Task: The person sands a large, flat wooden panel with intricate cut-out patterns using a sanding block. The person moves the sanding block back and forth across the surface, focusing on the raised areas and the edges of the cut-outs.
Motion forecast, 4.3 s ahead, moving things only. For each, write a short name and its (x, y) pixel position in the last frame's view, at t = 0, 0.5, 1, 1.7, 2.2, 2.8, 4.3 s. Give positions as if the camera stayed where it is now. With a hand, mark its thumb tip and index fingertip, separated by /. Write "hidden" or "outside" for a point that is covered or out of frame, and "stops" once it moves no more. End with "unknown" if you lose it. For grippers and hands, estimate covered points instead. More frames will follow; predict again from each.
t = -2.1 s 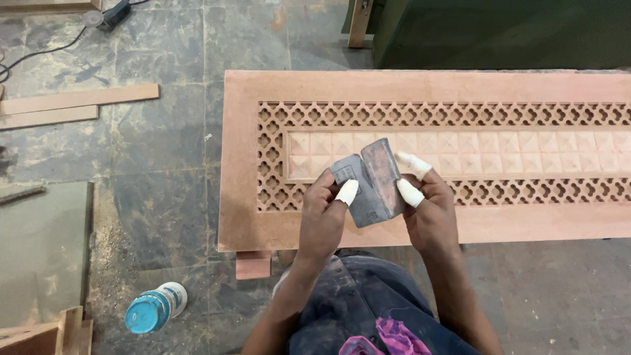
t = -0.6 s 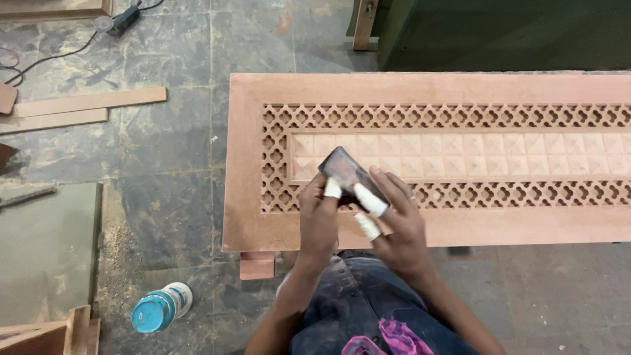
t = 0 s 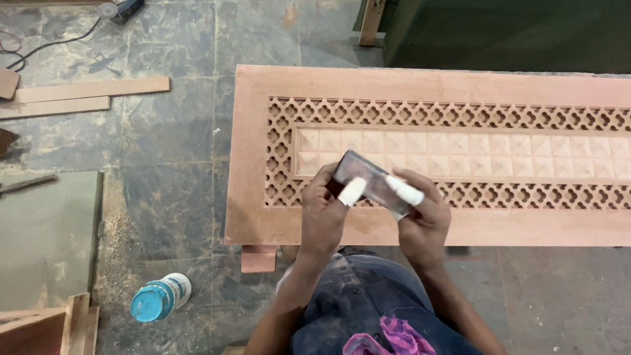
folded gray sandpaper: (373, 183) (384, 185) (370, 195) (419, 198) (356, 204) (362, 206) (357, 227)
left hand: (358, 181)/(355, 166) (362, 185)/(364, 175) (360, 186)/(351, 180) (309, 158)/(333, 144) (320, 164)/(341, 144) (341, 192)/(345, 199) (349, 213)/(347, 210)
right hand: (394, 198)/(395, 174) (421, 182)/(416, 170) (413, 194)/(398, 199) (417, 196)/(411, 199) (372, 204)/(375, 201) (423, 171)/(394, 168) (358, 223)/(342, 199)

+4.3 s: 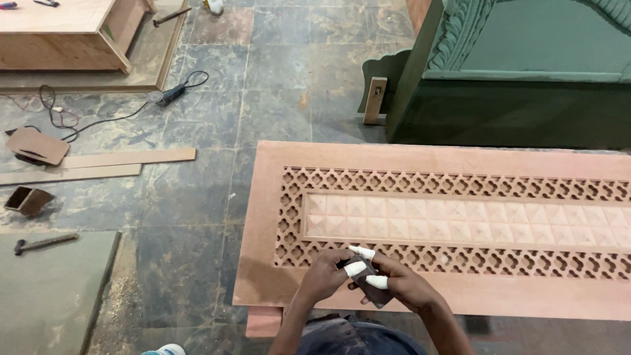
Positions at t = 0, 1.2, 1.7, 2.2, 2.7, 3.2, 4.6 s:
folded gray sandpaper: (368, 280) (309, 215) (302, 202) hidden hidden hidden (363, 214)
left hand: (360, 265)/(359, 262) (286, 205)/(284, 191) (288, 196)/(286, 180) (293, 187)/(295, 171) (300, 197)/(320, 194) (306, 204)/(323, 196) (320, 190)/(333, 179)
right hand: (368, 275)/(354, 252) (315, 231)/(319, 211) (302, 211)/(313, 195) (306, 212)/(318, 196) (305, 214)/(319, 208) (314, 212)/(328, 212) (339, 207)/(350, 209)

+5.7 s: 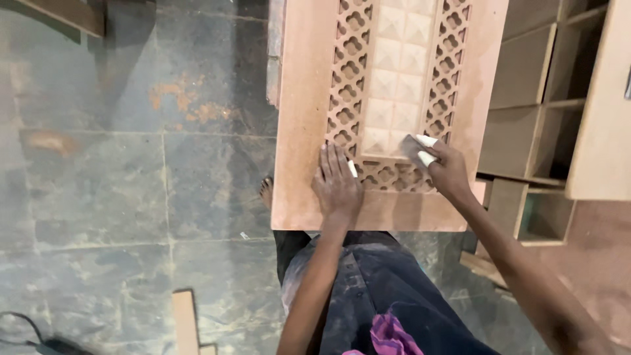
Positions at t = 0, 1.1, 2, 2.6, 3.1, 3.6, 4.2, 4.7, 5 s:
folded gray sandpaper: (414, 151) (393, 162) (376, 172) (372, 168) (383, 174) (383, 169) (376, 176) (371, 171) (366, 178)
left hand: (352, 166)/(335, 143) (350, 196)/(339, 176) (352, 194)/(344, 174) (351, 194)/(341, 170) (381, 201)/(368, 182) (377, 205)/(364, 185) (376, 209)/(362, 191) (375, 212)/(362, 193) (370, 213)/(359, 192)
right hand: (416, 152)/(412, 138) (414, 157)/(413, 147) (385, 174)/(390, 172) (388, 176)/(391, 175) (383, 176)/(383, 174) (378, 174)/(377, 170) (373, 178)/(372, 173) (369, 178)/(366, 170) (373, 175)/(367, 169)

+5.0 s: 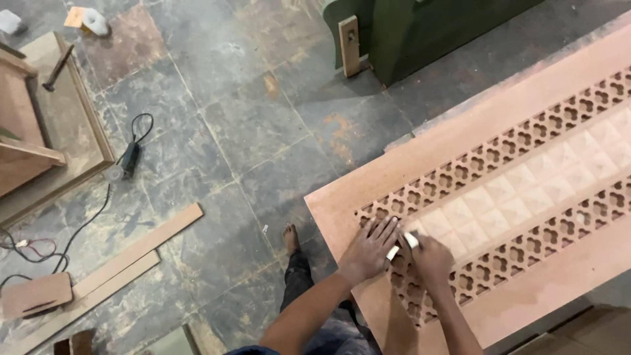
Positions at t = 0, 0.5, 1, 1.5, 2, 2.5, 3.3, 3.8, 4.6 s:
folded gray sandpaper: (406, 240) (412, 232) (421, 259) (406, 239) (450, 238) (481, 235) (487, 256) (466, 241) (444, 229)
left hand: (388, 258)/(397, 227) (397, 251)/(403, 224) (386, 248)/(391, 220) (395, 247)/(399, 222) (431, 226)/(433, 216) (486, 227)/(483, 227) (482, 254)/(483, 252) (466, 239)/(465, 229) (443, 231)/(444, 222)
right hand: (414, 240)/(413, 234) (415, 235)/(421, 234) (433, 260)/(427, 253) (414, 242)/(411, 235) (465, 244)/(458, 233) (511, 275)/(517, 279) (494, 275)/(502, 285) (484, 262)/(490, 275) (453, 249)/(463, 270)

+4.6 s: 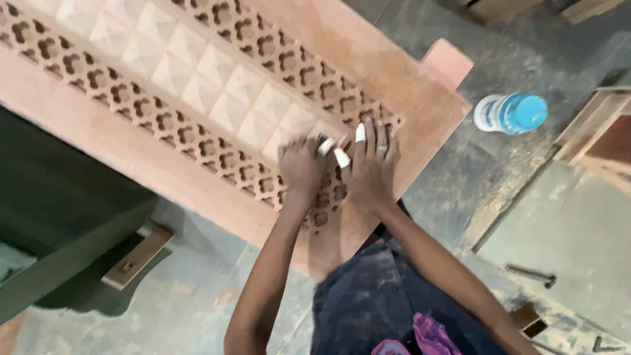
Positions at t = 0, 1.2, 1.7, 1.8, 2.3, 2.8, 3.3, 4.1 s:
folded gray sandpaper: (321, 142) (331, 107) (345, 86) (338, 98) (311, 118) (340, 90) (346, 116) (346, 102)
left hand: (325, 147)/(315, 146) (335, 103)/(329, 99) (342, 99)/(336, 97) (344, 100)/(337, 98) (326, 125)/(313, 123) (344, 102)/(332, 100) (352, 110)/(346, 98) (351, 106)/(341, 105)
right hand: (341, 151)/(364, 120) (353, 111)/(375, 80) (361, 108)/(378, 84) (360, 109)/(381, 81) (357, 112)/(377, 85) (359, 116)/(379, 86) (370, 109)/(381, 87) (373, 114)/(385, 90)

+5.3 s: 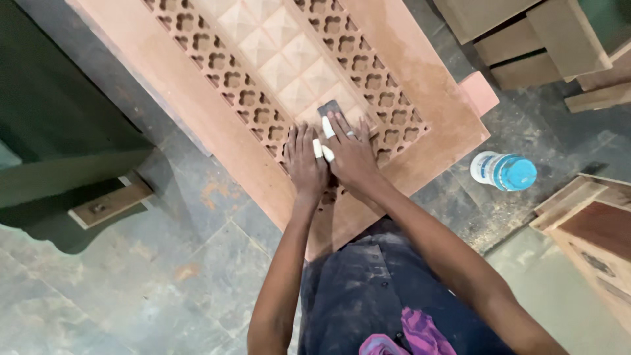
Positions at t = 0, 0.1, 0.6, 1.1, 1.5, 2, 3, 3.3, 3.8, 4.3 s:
folded gray sandpaper: (332, 114) (328, 113) (309, 84) (246, 3) (268, 42) (256, 21) outside outside (271, 36) (270, 69)
left hand: (315, 145)/(308, 126) (315, 146)/(301, 123) (315, 135)/(296, 118) (313, 136)/(296, 116) (312, 127)/(291, 110) (310, 140)/(291, 120) (296, 118)/(271, 106) (296, 114)/(271, 103) (291, 114)/(267, 105) (304, 78)/(266, 61)
right hand: (337, 160)/(329, 143) (330, 149)/(327, 121) (315, 122)/(308, 92) (257, 56)/(257, 30) (280, 88)/(267, 48) outside (227, 15)/outside (222, 6)/outside (287, 87)/(285, 57) (337, 29)/outside

